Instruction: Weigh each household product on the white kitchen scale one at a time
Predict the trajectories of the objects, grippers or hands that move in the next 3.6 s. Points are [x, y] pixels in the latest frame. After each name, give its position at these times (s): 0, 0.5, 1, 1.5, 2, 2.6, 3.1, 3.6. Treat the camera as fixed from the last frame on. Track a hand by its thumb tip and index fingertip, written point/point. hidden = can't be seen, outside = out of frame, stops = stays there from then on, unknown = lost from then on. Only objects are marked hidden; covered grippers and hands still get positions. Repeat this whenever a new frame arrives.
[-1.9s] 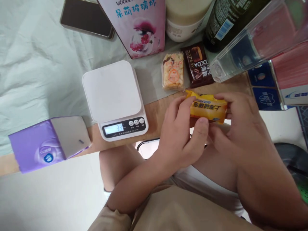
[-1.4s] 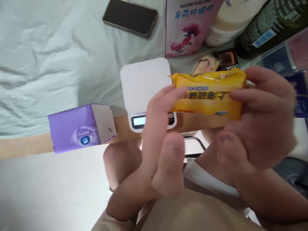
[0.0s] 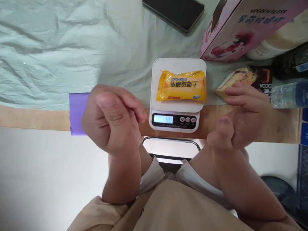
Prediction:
yellow soap packet: [181, 87] [181, 87] [181, 87] [181, 87] [177, 90] [176, 69] [106, 103] [106, 103]
purple tissue pack: [81, 114] [81, 114] [98, 115] [113, 106] [115, 108] stops
right hand: [217, 119]/[222, 102] [210, 116]/[217, 102] [206, 115]/[215, 103] [205, 113]/[213, 102] [178, 101]/[182, 77] [171, 91]/[182, 57] [117, 121]/[123, 79] unknown

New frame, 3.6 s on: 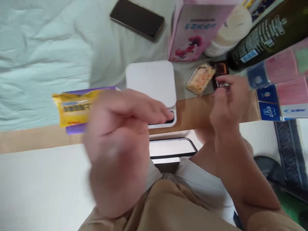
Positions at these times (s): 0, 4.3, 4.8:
clear-wrapped pastry snack: [201, 78] [101, 72] [107, 80]

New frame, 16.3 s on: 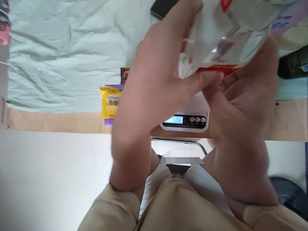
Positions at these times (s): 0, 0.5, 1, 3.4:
clear bottle with red and green labels: [226, 39] [110, 51] outside hidden

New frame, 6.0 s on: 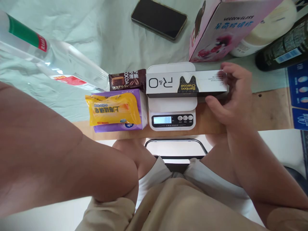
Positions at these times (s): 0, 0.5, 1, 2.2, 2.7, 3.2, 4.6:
white and black R&O toothpaste box: [187, 84] [190, 78] [77, 180] [118, 135] [113, 131] stops
right hand: [204, 101]/[220, 70] [206, 94]/[218, 68] [131, 180]/[129, 165] [138, 140]/[133, 139] [141, 152]/[139, 150] unknown

